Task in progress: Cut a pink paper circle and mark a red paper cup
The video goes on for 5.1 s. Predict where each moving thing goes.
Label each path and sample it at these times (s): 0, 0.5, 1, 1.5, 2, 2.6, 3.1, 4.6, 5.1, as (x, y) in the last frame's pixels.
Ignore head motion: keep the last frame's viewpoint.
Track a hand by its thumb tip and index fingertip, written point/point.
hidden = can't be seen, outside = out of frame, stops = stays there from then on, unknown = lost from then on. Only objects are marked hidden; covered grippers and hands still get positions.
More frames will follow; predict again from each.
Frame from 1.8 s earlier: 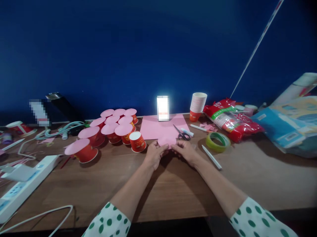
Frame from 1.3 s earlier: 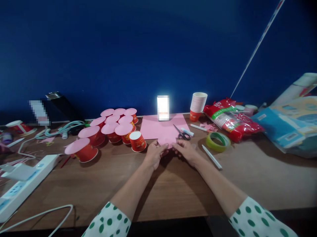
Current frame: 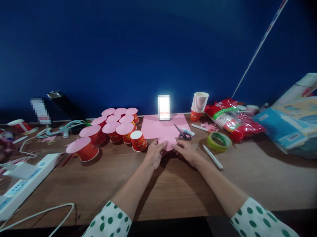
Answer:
left hand: (168, 141)/(165, 138) (168, 141)/(165, 138) (171, 145)/(165, 137) (175, 149)/(168, 139) (174, 146)/(166, 137) stops
right hand: (172, 145)/(174, 149) (172, 144)/(175, 149) (174, 143)/(174, 142) (174, 143)/(176, 137) (174, 143)/(176, 136) (173, 144)/(176, 135) (172, 147)/(173, 137) (174, 145)/(176, 135) (174, 145)/(176, 135)

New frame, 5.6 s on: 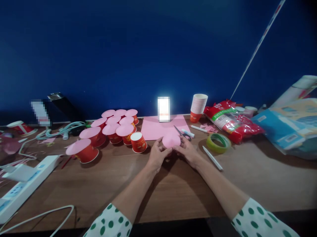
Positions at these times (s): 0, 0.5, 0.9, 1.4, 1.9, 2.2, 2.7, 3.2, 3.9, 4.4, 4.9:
pink paper circle: (171, 141) (170, 144) (170, 142) (181, 136) (197, 131) (197, 129) (199, 129) (199, 130) stops
white glue stick: (188, 134) (188, 134) (188, 134) (188, 134) (188, 134) (188, 134) (188, 134) (190, 133) (199, 137) (201, 141) (199, 142)
right hand: (173, 147)/(175, 137) (172, 149)/(174, 137) (174, 145)/(175, 137) (187, 137)/(188, 131) (202, 131)/(201, 124) (202, 128)/(201, 120) (205, 127)/(201, 120) (193, 132)/(190, 129) (200, 135)/(197, 132) (202, 139)/(199, 134) (200, 140)/(196, 134)

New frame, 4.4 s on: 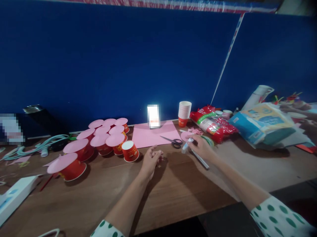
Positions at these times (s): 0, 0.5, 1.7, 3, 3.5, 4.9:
red paper cup: (130, 151) (130, 151) hidden (140, 149) (149, 143) (153, 143)
white marker pen: (201, 159) (201, 159) (199, 157) (190, 147) (176, 144) (162, 152)
left hand: (162, 150)/(157, 146) (162, 151)/(157, 146) (140, 148)/(138, 137) (136, 149)/(134, 146) (143, 141)/(149, 142) (145, 144)/(152, 144)
right hand: (189, 142)/(186, 138) (188, 143)/(184, 138) (198, 158)/(195, 152) (193, 147)/(192, 144) (173, 144)/(173, 142) (156, 153)/(159, 144)

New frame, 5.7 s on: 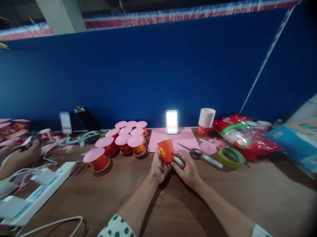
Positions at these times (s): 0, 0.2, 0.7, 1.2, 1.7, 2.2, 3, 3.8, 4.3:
red paper cup: (166, 151) (166, 153) (163, 151) (166, 152) (175, 146) (164, 146) (165, 147) (166, 149) (168, 149)
white marker pen: (179, 162) (182, 160) (183, 158) (181, 157) (192, 150) (187, 155) (186, 157) (190, 158) (188, 159)
right hand: (175, 162)/(174, 154) (177, 160)/(176, 154) (178, 158)/(177, 154) (178, 157)/(176, 153) (184, 150)/(184, 152) (187, 151)/(180, 149) (182, 157)/(182, 149) (184, 156)/(182, 155) (183, 158)/(181, 156)

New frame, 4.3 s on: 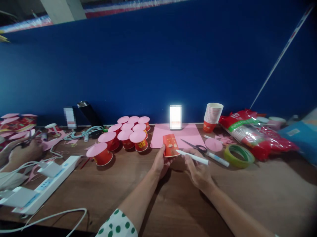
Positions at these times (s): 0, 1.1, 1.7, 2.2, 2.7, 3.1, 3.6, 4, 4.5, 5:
red paper cup: (171, 145) (175, 150) stops
left hand: (165, 145)/(172, 144) (168, 146)/(177, 147) stops

